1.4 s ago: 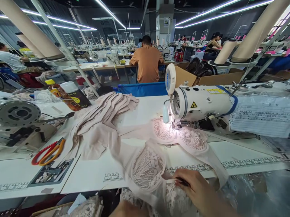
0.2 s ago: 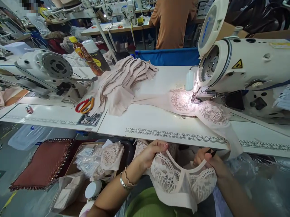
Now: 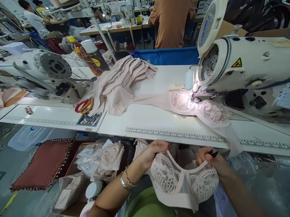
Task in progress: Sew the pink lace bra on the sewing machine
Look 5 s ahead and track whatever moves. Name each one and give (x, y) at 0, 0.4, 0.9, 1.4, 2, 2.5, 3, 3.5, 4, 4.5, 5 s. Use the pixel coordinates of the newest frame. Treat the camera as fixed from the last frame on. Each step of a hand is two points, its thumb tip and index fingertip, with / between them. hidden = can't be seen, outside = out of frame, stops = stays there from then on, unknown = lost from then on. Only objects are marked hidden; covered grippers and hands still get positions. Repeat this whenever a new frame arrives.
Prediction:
pink lace bra: (184, 181) (181, 181) (209, 184) (195, 166) (189, 161) (190, 160) (197, 165) (199, 166) (201, 166) (202, 165) (200, 168)
black thread snips: (213, 154) (205, 170) (270, 196) (213, 176) (229, 168) (232, 160) (238, 162) (220, 166) (226, 155) (229, 156) (230, 155)
left hand: (169, 146)/(160, 154) (178, 146)/(166, 153) (191, 146)/(192, 145) (192, 163)/(191, 164) (172, 146)/(171, 147) (172, 145)/(169, 147) (189, 176)/(187, 155) (194, 157)/(189, 163) (195, 158)/(188, 161) (192, 156)/(188, 160) (203, 153)/(200, 159)
right hand: (207, 155)/(209, 166) (190, 175)/(192, 182) (237, 200)/(239, 212) (199, 167)/(200, 175) (213, 158)/(215, 165) (212, 151)/(209, 149) (213, 160)/(218, 169) (203, 164)/(205, 162) (210, 150)/(211, 157) (209, 147)/(216, 152) (213, 146)/(207, 155)

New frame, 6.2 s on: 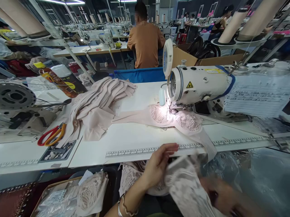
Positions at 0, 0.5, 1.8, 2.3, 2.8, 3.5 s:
pink lace bra: (186, 187) (166, 186) (148, 166) stops
black thread snips: (213, 197) (196, 176) (185, 121) (183, 122) (181, 123) (182, 118)
right hand: (205, 211)/(213, 215) (186, 180)/(191, 187) (185, 117)/(177, 116) unknown

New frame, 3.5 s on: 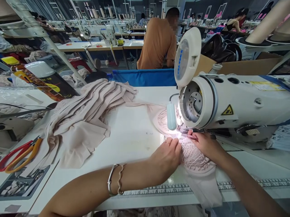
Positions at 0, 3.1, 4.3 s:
pink lace bra: (181, 139) (164, 142) (162, 139)
black thread snips: (193, 137) (194, 153) (196, 152)
left hand: (180, 157)/(179, 150) (172, 138)/(170, 143) (178, 145)/(173, 144)
right hand: (191, 137)/(189, 138) (195, 143)/(178, 144) (193, 142)/(182, 144)

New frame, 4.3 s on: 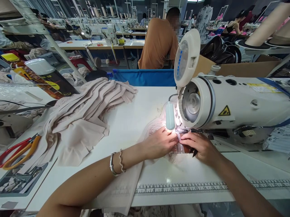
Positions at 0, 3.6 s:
pink lace bra: (150, 212) (144, 163)
pink lace bra: (161, 139) (153, 136)
black thread snips: (194, 153) (229, 216)
left hand: (177, 145)/(172, 144) (104, 176)/(111, 177)
right hand: (191, 142)/(180, 144) (197, 199)/outside

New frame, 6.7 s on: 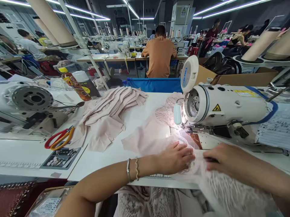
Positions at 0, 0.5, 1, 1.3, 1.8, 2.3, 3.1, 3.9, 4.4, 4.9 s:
pink lace bra: (195, 166) (190, 163) (189, 164) (188, 164) (190, 163) (190, 161) (183, 156) (184, 149) (184, 147) (185, 146)
black thread snips: (211, 160) (193, 142) (188, 145) (187, 146) (187, 144) (192, 145) (197, 164) (194, 146) (196, 145) (200, 144)
left hand: (187, 166)/(193, 157) (186, 149)/(183, 138) (187, 153)/(184, 139) (186, 152)/(184, 137) (186, 150)/(183, 134) (182, 151)/(186, 146) (183, 151)/(182, 146) (185, 148)/(179, 143) (186, 151)/(181, 139) (186, 149)/(182, 139)
right hand: (203, 162)/(211, 168) (189, 139)/(192, 143) (193, 142)/(184, 133) (195, 144)/(183, 134) (194, 143)/(183, 133) (197, 143)/(184, 135) (195, 155)/(194, 161) (201, 145)/(184, 134) (201, 143)/(183, 137) (196, 142)/(192, 138)

